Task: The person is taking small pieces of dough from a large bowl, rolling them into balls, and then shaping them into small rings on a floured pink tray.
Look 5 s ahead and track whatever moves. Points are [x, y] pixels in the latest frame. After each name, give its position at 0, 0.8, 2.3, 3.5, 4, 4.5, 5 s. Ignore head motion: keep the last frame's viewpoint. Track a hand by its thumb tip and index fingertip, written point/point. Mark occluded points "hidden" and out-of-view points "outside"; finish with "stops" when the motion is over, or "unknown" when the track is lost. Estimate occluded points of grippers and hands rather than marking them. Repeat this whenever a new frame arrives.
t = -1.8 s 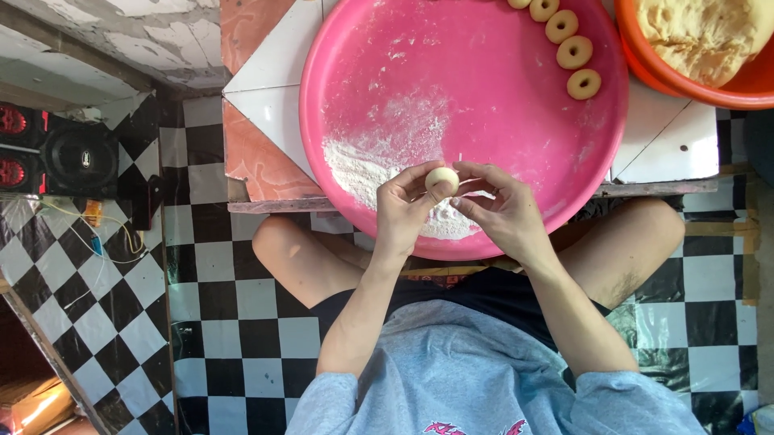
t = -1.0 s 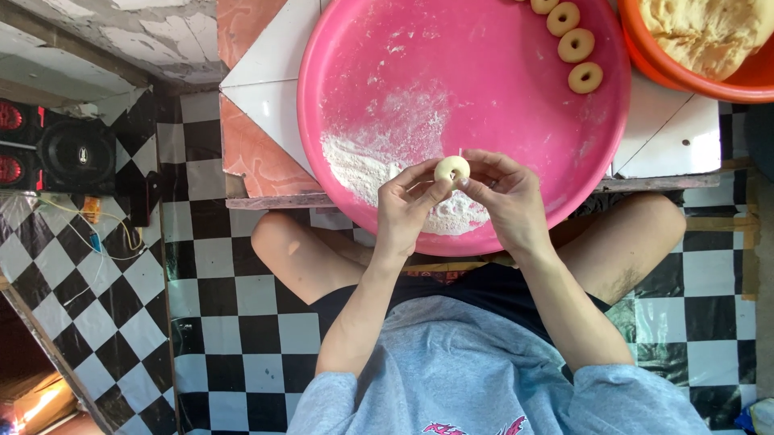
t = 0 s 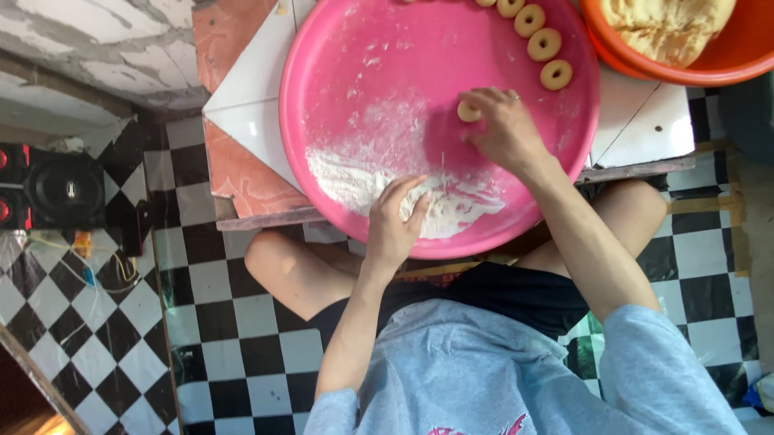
small dough ring: [469, 110] [468, 110] [431, 162] hidden [407, 192] [414, 194] [415, 192]
left hand: [428, 197]/[424, 178] [431, 194]/[428, 177] [410, 155]/[432, 144] [409, 165]/[420, 192] [389, 156]/[414, 183] [419, 167]/[426, 166] [413, 175]/[425, 170]
right hand: [472, 129]/[462, 92] [462, 128]/[460, 81] [448, 189]/[434, 177] [449, 228]/[408, 192] [424, 240]/[407, 224] [429, 237]/[409, 198] [427, 244]/[413, 201]

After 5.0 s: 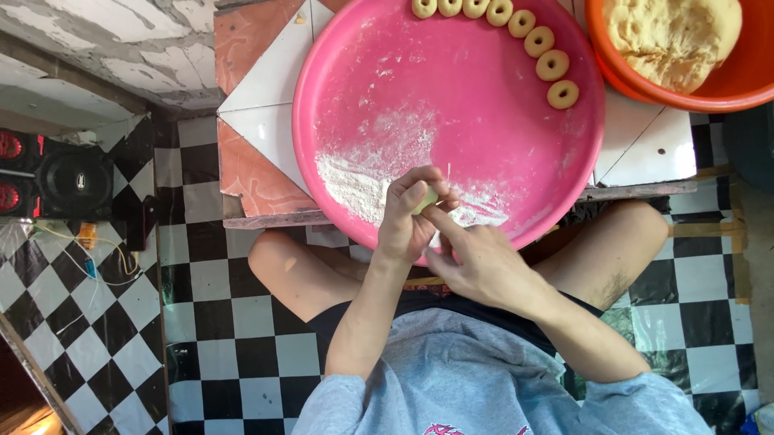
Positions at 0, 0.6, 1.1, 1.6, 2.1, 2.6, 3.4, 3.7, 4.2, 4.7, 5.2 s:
small dough ring: [424, 199] [433, 211] [439, 216] [482, 129] [476, 118] [466, 117] [462, 118] [460, 118] [459, 121] [462, 122] [465, 123]
left hand: [423, 183]/[435, 179] [473, 248]/[460, 199] [481, 237]/[464, 213] [441, 208]/[432, 169] [436, 212]/[432, 189] [435, 210]/[430, 189] [481, 188]/[478, 117] [469, 169]/[476, 123] [462, 144]/[467, 102] [460, 190]/[474, 129] [465, 187]/[475, 130]
right hand: [434, 252]/[422, 209] [485, 205]/[443, 206] [474, 203]/[458, 219] [473, 155]/[482, 144] [472, 131]/[480, 126] [470, 132]/[473, 121] [489, 121]/[476, 124] [488, 117]/[478, 123] [487, 124]/[469, 121] [478, 128]/[462, 128] [478, 124]/[473, 130]

